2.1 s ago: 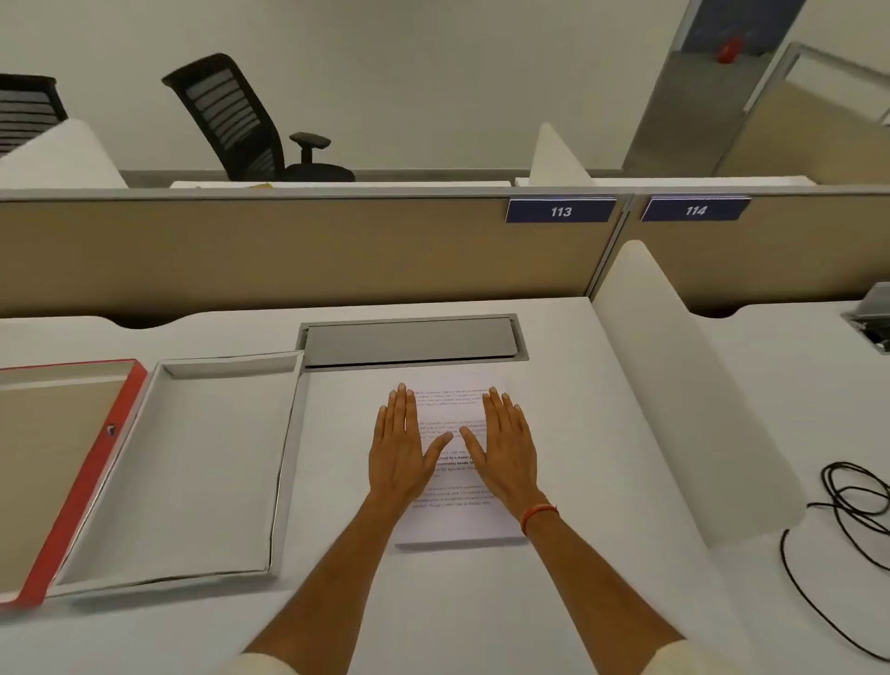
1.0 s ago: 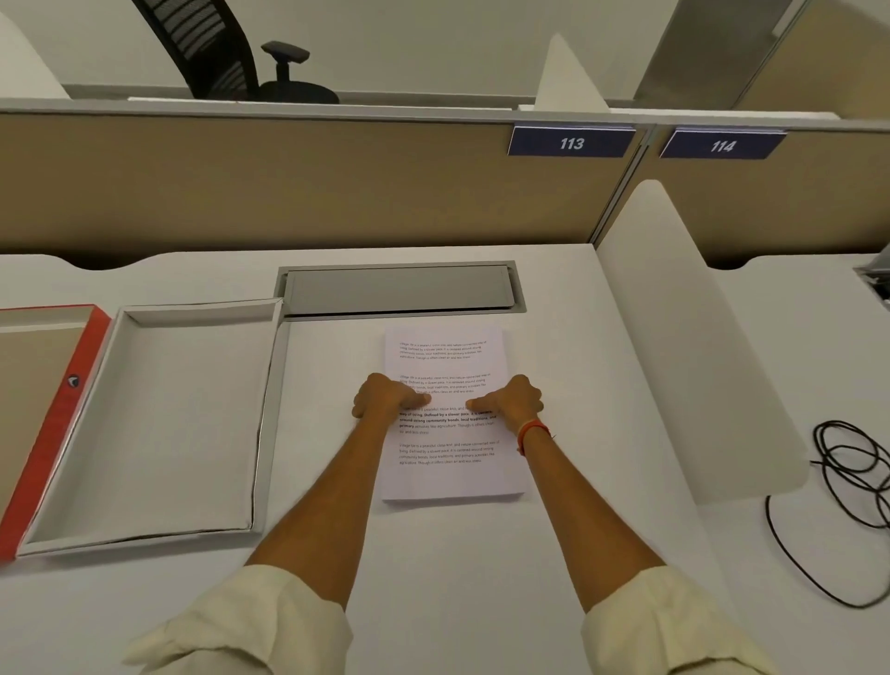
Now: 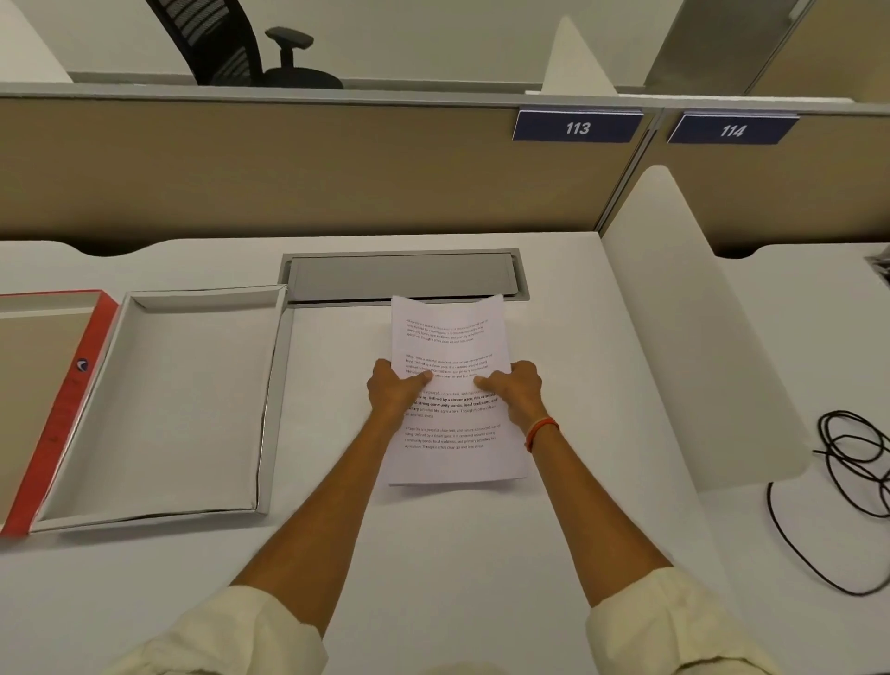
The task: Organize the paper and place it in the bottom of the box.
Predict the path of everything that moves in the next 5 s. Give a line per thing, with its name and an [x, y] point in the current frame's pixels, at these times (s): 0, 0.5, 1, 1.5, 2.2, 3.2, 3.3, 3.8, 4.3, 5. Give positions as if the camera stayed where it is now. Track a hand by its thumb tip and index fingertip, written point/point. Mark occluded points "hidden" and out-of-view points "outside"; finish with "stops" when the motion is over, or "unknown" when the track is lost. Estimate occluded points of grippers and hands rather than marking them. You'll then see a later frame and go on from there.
stack of printed white paper: [453, 388] [474, 331] [472, 347] [469, 334] [449, 363] [188, 390] [167, 391] [165, 391] [173, 388] [177, 391]
left hand: [432, 370]/[402, 368] [440, 341]/[409, 306] [447, 354]/[413, 321] [441, 339]/[412, 314] [417, 348]/[383, 327] [161, 380]/[133, 360] [144, 381]/[117, 360] [136, 381]/[127, 355] [138, 379]/[133, 356] [140, 390]/[131, 366]
right hand: [478, 380]/[494, 376] [500, 347]/[523, 310] [493, 361]/[514, 332] [491, 345]/[515, 324] [473, 349]/[503, 332] [217, 374]/[259, 354] [199, 374]/[241, 354] [199, 380]/[233, 359] [211, 379]/[236, 359] [221, 384]/[247, 368]

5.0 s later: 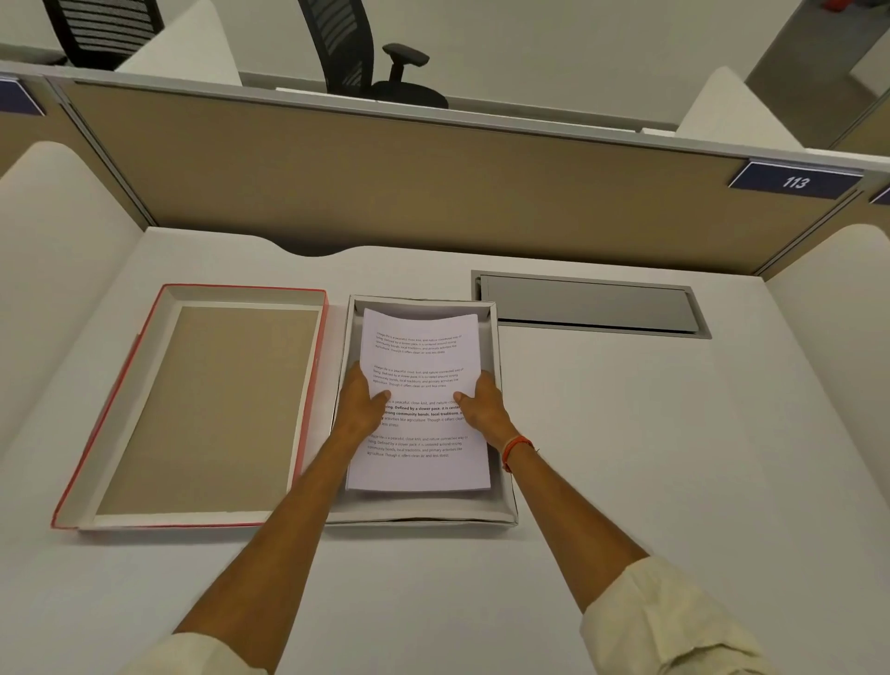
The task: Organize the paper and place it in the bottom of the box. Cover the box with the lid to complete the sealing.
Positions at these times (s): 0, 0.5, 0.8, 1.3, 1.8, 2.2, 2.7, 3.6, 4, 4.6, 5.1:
red box lid: [211, 404] [211, 404] [211, 404] [211, 404] [211, 404] [211, 404] [211, 404] [211, 404] [211, 404] [222, 404] [196, 381]
left hand: [388, 394]/[371, 368] [390, 400]/[367, 381] [386, 393]/[365, 382] [382, 397]/[365, 383] [430, 464]/[435, 463] [442, 483]/[440, 465] [440, 495]/[444, 475] [435, 502]/[440, 489] [284, 401]/[282, 390] [111, 443]/[95, 440] [33, 401]/[36, 389]
right hand: [457, 395]/[472, 381] [458, 404]/[471, 391] [466, 405]/[478, 396] [467, 405]/[479, 396] [451, 337]/[454, 320] [449, 326]/[433, 309] [444, 318]/[427, 322] [443, 315]/[424, 309] [357, 362]/[364, 338] [281, 470]/[287, 431] [218, 424]/[250, 390]

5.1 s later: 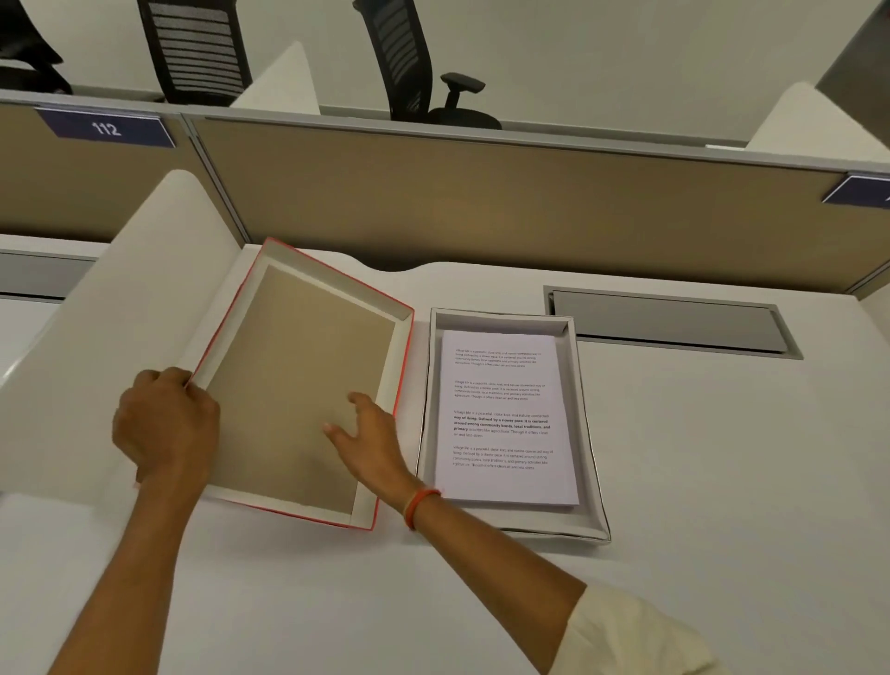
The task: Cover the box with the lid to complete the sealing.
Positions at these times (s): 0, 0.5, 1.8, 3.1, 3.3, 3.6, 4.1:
red box lid: [292, 385] [313, 378] [510, 403] [508, 415] stops
left hand: [180, 396]/[180, 386] [250, 370]/[248, 373] [444, 383]/[418, 351] [490, 399]/[457, 357] [490, 401]/[455, 360] [487, 404]/[452, 365] [485, 407]/[451, 368]
right hand: [328, 425]/[351, 395] [245, 336]/[253, 336] [598, 397]/[608, 373] [536, 409]/[569, 369] [535, 410]/[569, 371] stops

